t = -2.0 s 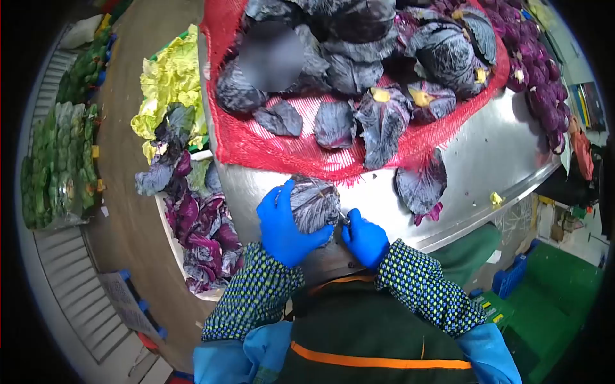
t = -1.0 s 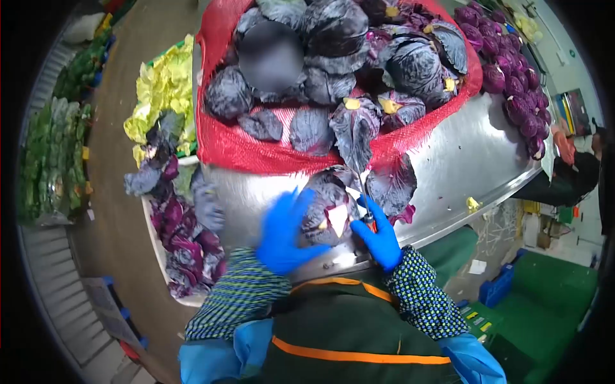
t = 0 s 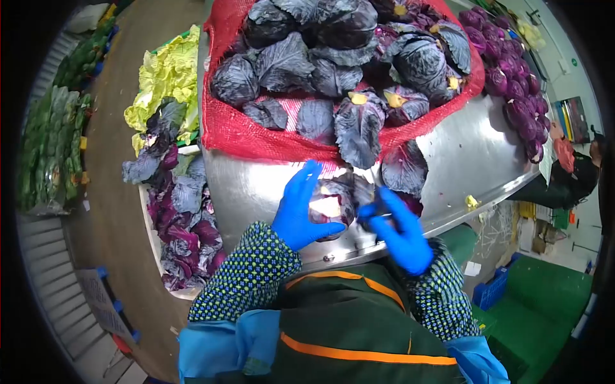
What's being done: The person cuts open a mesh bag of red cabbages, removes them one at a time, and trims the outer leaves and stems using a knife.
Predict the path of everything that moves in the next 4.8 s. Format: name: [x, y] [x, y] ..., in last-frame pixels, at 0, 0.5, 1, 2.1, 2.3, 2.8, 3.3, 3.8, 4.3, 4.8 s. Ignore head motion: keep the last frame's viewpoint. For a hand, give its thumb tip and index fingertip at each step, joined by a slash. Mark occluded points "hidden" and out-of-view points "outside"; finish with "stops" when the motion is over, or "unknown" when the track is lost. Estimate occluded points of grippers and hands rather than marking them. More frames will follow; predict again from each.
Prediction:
curved knife with red handle: [377, 202] [367, 206] [359, 209] [371, 201] [356, 190] [382, 194] [411, 161] [387, 209] [410, 186] [381, 203]
red cabbage: [329, 204] [329, 198] [323, 221] [343, 217] [333, 224] [353, 199] [352, 191] [383, 189] [383, 194] [359, 209]
left hand: [336, 226]/[315, 173] [351, 228]/[307, 181] [294, 208]/[286, 204] [346, 251]/[322, 199] [337, 258]/[320, 205] [328, 219]/[324, 207] [336, 238]/[370, 201] [373, 224]/[367, 170] [364, 237]/[356, 184] [335, 221]/[331, 205]
right hand: [377, 218]/[379, 188] [357, 200]/[353, 182] [345, 217]/[354, 190] [370, 207]/[378, 189] [353, 198]/[359, 184] [368, 218]/[375, 195] [398, 174]/[400, 171] [391, 237]/[396, 214] [390, 190]/[406, 176] [363, 219]/[362, 208]

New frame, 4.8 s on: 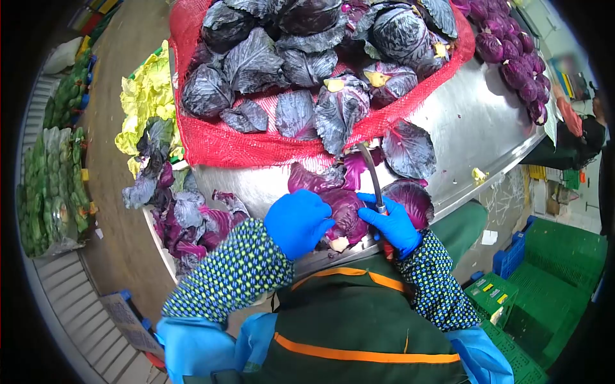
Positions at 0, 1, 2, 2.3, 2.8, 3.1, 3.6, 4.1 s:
curved knife with red handle: [378, 194] [357, 186] [391, 158] [303, 169] [409, 170] [463, 186] [397, 102] [333, 186]
red cabbage: [340, 217] [325, 242] [247, 205] [261, 206] [308, 172] [471, 145] [510, 81] [510, 81]
red cabbage: [341, 104] [341, 104] [341, 104] [341, 104] [341, 104] [341, 104] [320, 112] [305, 174]
left hand: [329, 221]/[321, 206] [330, 258]/[297, 220] [282, 250]/[216, 206] [298, 256]/[254, 198] [283, 216]/[283, 158] [291, 135]/[275, 109] [334, 146]/[301, 96] [324, 202]/[292, 151]
right hand: [360, 214]/[358, 201] [335, 201]/[337, 196] [372, 197]/[360, 165] [299, 204]/[289, 168] [407, 179]/[377, 138] [492, 164]/[471, 142] [372, 115]/[367, 101] [341, 216]/[345, 184]

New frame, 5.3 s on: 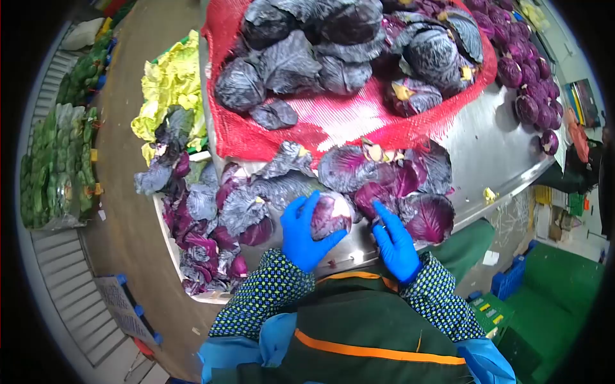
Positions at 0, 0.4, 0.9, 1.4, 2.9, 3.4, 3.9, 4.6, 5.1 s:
curved knife with red handle: [375, 216] [345, 211] [363, 223] [381, 204] [366, 219] [375, 202] [383, 185] [405, 184] [373, 235]
red cabbage: [329, 215] [331, 219] [345, 231] [344, 237] [325, 220] [341, 218] [327, 230] [328, 226] [318, 214]
left hand: [339, 240]/[319, 199] [340, 238]/[316, 196] [360, 253]/[335, 211] [342, 254]/[327, 213] [334, 244]/[313, 195] [355, 238]/[328, 196] [344, 265]/[305, 200] [348, 264]/[297, 195] [349, 253]/[281, 192]
right hand: [373, 230]/[376, 203] [366, 235]/[356, 215] [379, 249]/[373, 230] [372, 214]/[373, 204] [358, 235]/[356, 214] [372, 223]/[363, 202] [378, 201]/[379, 184] [380, 201]/[382, 193] [351, 249]/[357, 230]

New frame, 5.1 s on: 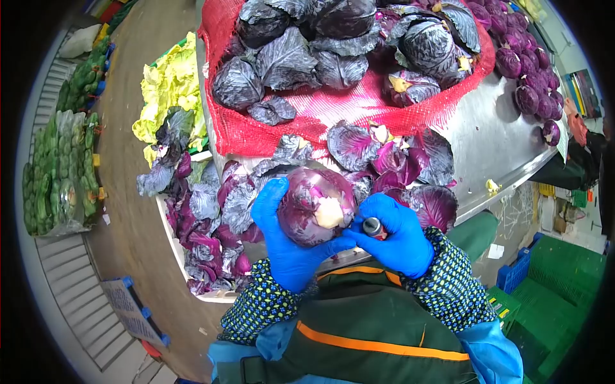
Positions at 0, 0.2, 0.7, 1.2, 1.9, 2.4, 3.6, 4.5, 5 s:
curved knife with red handle: [373, 227] [383, 197] [388, 203] [392, 196] [408, 161] [403, 180] [388, 239] [446, 176] [468, 207]
red cabbage: [316, 206] [320, 209] [320, 208] [324, 207] [312, 203] [310, 200] [340, 210] [307, 242] [473, 159]
left hand: [350, 246]/[279, 186] [354, 248]/[284, 186] [350, 240]/[282, 188] [306, 216]/[309, 186] [270, 221]/[295, 178] [348, 261]/[263, 164] [334, 226]/[315, 179] [300, 208]/[348, 194] [394, 179]/[385, 129]
right hand: [351, 241]/[356, 222] [352, 231]/[363, 211] [361, 238]/[368, 225] [372, 237]/[374, 225] [400, 212]/[405, 172] [350, 230]/[360, 203] [362, 248]/[366, 197] [434, 185]/[423, 170] [491, 169]/[472, 151]

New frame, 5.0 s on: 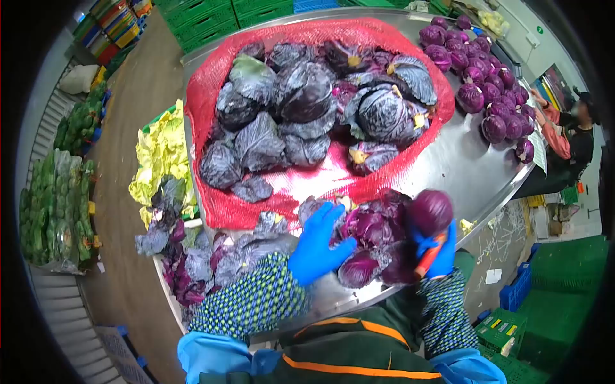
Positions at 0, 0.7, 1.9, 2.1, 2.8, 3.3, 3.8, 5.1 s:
curved knife with red handle: [430, 255] [413, 201] [340, 271] [349, 268] [338, 264] [327, 269] [337, 252] [330, 264]
red cabbage: [381, 113] [327, 212] [317, 273] [317, 275] [318, 270] [314, 265] [311, 265] [320, 300]
left hand: [352, 246]/[340, 205] [344, 235]/[319, 192] [289, 273]/[274, 242] [327, 288]/[294, 263] [332, 291]/[304, 251] [328, 282]/[296, 246] [324, 287]/[290, 247] [314, 325]/[326, 284]
right hand: [450, 217]/[429, 205] [399, 203]/[392, 189] [326, 290]/[336, 265] [335, 289]/[340, 273] [342, 280]/[340, 259] [347, 288]/[337, 273] [330, 262]/[341, 240] [333, 280]/[318, 263]

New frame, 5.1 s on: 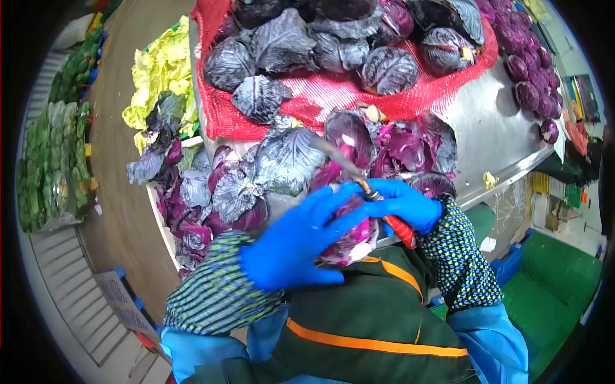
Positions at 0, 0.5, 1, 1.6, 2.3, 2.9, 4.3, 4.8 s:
curved knife with red handle: [365, 187] [354, 202] [380, 176] [416, 208] [444, 235] [429, 195] [412, 195] [360, 197]
red cabbage: [348, 233] [341, 206] [341, 221] [384, 227] [363, 209] [355, 228] [348, 203] [350, 208]
left hand: [341, 266]/[367, 210] [359, 226]/[328, 176] [346, 249]/[316, 191] [352, 231]/[371, 193] [327, 182]/[318, 155] [371, 277]/[318, 172] [352, 225]/[340, 173] [363, 231]/[335, 179]
right hand: [369, 208]/[348, 185] [381, 232]/[369, 211] [370, 187]/[375, 183] [404, 237]/[397, 199] [453, 240]/[428, 195] [419, 222]/[423, 182] [400, 215]/[403, 194] [379, 227]/[373, 202]

